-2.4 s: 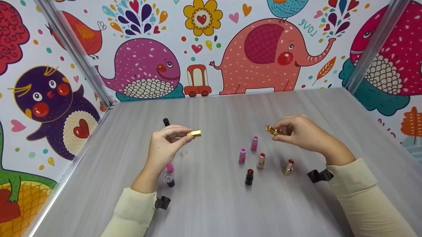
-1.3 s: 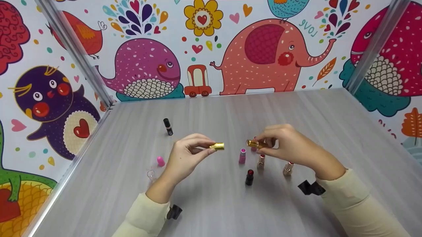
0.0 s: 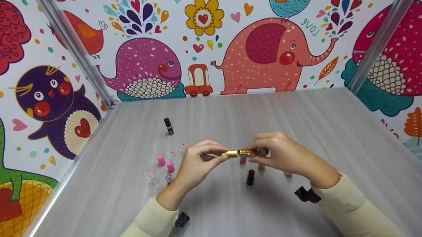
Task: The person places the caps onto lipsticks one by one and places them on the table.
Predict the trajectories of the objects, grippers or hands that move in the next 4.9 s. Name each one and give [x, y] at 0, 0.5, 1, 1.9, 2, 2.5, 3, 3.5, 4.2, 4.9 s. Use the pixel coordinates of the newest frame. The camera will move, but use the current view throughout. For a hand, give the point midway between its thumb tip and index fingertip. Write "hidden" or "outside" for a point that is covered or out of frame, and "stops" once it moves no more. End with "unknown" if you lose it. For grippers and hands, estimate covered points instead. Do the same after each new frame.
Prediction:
gold lipstick cap: [230, 154] [232, 156] [233, 157] [235, 158] [235, 158] [235, 158] [233, 157] [223, 149] [198, 132] [182, 126]
gold lipstick body: [247, 153] [247, 155] [249, 156] [249, 158] [249, 158] [248, 158] [247, 156] [238, 147] [212, 128] [194, 124]
left hand: [229, 158] [231, 159] [232, 161] [233, 162] [233, 163] [234, 164] [232, 161] [222, 153] [196, 136] [181, 130]
right hand: [248, 162] [247, 163] [245, 164] [242, 165] [242, 165] [242, 165] [242, 163] [249, 155] [257, 148] [264, 139]

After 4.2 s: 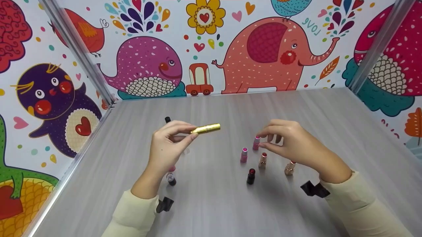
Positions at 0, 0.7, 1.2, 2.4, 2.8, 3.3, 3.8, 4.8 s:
gold lipstick cap: [199, 130] [183, 125] [181, 117] [183, 122] [184, 122] hidden hidden [183, 121]
gold lipstick body: [213, 127] [195, 123] [191, 119] [186, 126] stops
left hand: [197, 135] [182, 129] [179, 121] [184, 123] [186, 123] [187, 127] [187, 128] [178, 121]
right hand: [258, 147] [265, 138] [268, 134] [267, 147] [263, 147] [257, 148] stops

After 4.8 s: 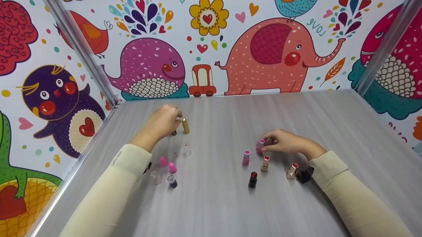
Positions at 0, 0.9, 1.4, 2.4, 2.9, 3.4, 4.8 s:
pink lipstick cap: [164, 161] [164, 161] [164, 163] [163, 160] [161, 150] [163, 143] [178, 129]
pink lipstick body: [260, 146] [270, 146] [277, 147] [281, 147] [281, 146] [281, 146] [289, 131]
left hand: [180, 122] [165, 158] [163, 164] [163, 163] [161, 153] [164, 146] [176, 131]
right hand: [259, 152] [270, 154] [278, 154] [281, 154] [281, 154] [281, 154] [287, 138]

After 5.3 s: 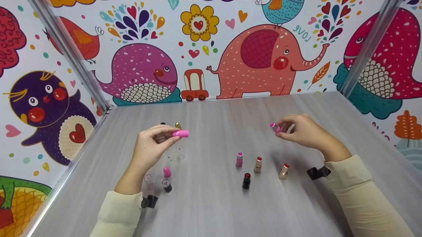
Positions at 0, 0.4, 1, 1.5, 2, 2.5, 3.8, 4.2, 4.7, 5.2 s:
pink lipstick cap: [181, 134] [188, 136] [200, 142] [208, 147] [217, 152] [222, 157] [228, 163] stops
pink lipstick body: [276, 128] [268, 132] [260, 138] [253, 144] [247, 153] [245, 156] [244, 162] stops
left hand: [179, 137] [186, 140] [198, 146] [207, 151] [216, 158] [222, 162] [228, 167] stops
right hand: [275, 136] [269, 141] [262, 147] [256, 154] [249, 162] [246, 165] [242, 169] stops

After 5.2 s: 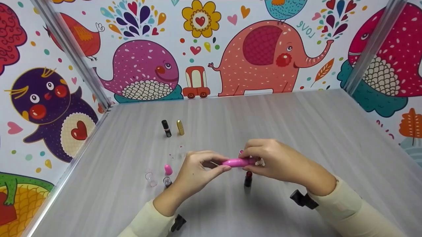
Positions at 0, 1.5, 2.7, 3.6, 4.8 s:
pink lipstick cap: [231, 163] [222, 155] [191, 122] [199, 118] hidden
pink lipstick body: [246, 162] [240, 154] [203, 125] [202, 124] [196, 130]
left hand: [231, 167] [221, 158] [190, 124] [202, 119] [199, 127]
right hand: [242, 169] [245, 162] [250, 157] [261, 154] [287, 175]

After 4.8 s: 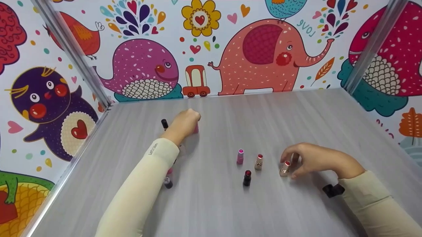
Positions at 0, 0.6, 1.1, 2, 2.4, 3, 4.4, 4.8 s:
rose-gold lipstick with red tip: [285, 169] [285, 168] [284, 168] [284, 168] [283, 168] [283, 168] [288, 157] [287, 155]
clear plastic lipstick cap: [182, 150] [182, 150] [182, 150] [182, 150] [182, 150] [182, 150] [186, 138] [189, 134]
left hand: [198, 126] [197, 130] [197, 128] [186, 132] [184, 146] [185, 150] [188, 142] [189, 138]
right hand: [286, 175] [285, 177] [283, 178] [283, 178] [282, 178] [282, 178] [288, 165] [285, 162]

